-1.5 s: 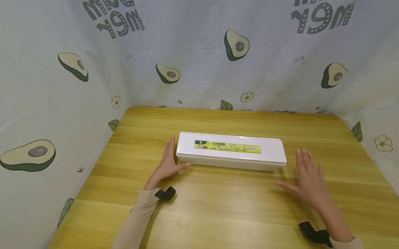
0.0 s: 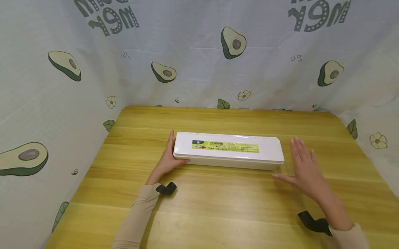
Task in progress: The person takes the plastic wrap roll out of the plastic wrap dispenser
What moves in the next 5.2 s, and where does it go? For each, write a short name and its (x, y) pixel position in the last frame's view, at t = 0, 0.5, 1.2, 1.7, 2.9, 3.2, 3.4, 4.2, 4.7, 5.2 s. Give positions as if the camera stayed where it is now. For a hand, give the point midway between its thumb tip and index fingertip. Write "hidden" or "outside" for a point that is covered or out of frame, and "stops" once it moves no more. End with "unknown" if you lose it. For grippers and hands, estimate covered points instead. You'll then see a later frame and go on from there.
right hand: (292, 159) (286, 158) (276, 154) (265, 151) (243, 149) (239, 148) (235, 148) (225, 148) stops

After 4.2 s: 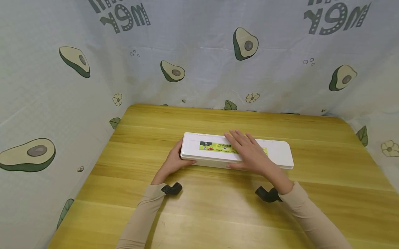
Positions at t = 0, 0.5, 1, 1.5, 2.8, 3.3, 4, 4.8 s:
white dispenser lid with green label: (237, 149) (237, 149) (237, 149) (238, 150) (266, 148) (282, 148) (296, 152) (310, 155)
right hand: (234, 151) (231, 152) (231, 152) (231, 152) (258, 148) (273, 147) (287, 147) (301, 150)

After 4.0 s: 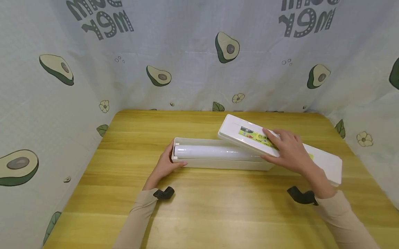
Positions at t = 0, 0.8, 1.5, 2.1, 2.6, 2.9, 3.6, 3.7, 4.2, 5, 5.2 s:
white dispenser lid with green label: (279, 147) (292, 149) (300, 150) (309, 152) (315, 156) (319, 158) (327, 161) (329, 162) (333, 164) (339, 167) (340, 168)
right hand: (271, 143) (283, 145) (291, 145) (300, 146) (305, 147) (309, 149) (318, 150) (320, 151) (323, 152) (330, 155) (331, 156)

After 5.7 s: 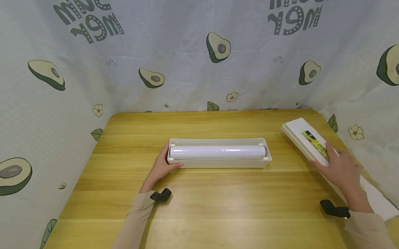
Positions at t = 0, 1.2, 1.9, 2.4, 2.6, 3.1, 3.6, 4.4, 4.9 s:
white dispenser lid with green label: (336, 163) (346, 168) (353, 171) (355, 173) stops
right hand: (328, 150) (345, 153) (354, 157) (356, 158) (356, 159) (357, 159) (359, 156) (347, 148) (335, 146)

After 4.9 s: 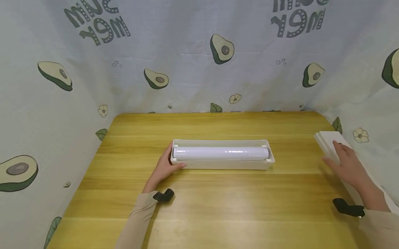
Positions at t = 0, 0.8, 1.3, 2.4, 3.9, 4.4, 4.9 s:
right hand: (339, 149) (325, 145) (317, 141) (307, 142) (295, 139) (291, 138) (286, 138)

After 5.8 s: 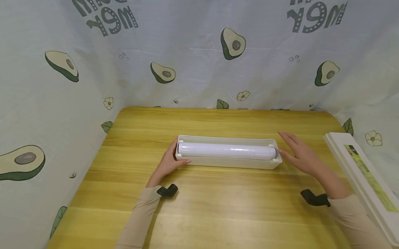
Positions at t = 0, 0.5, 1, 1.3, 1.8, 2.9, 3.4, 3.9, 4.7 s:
right hand: (287, 142) (281, 143) (278, 143) (275, 143) (270, 144) (259, 148) (255, 149) (251, 150) (250, 152)

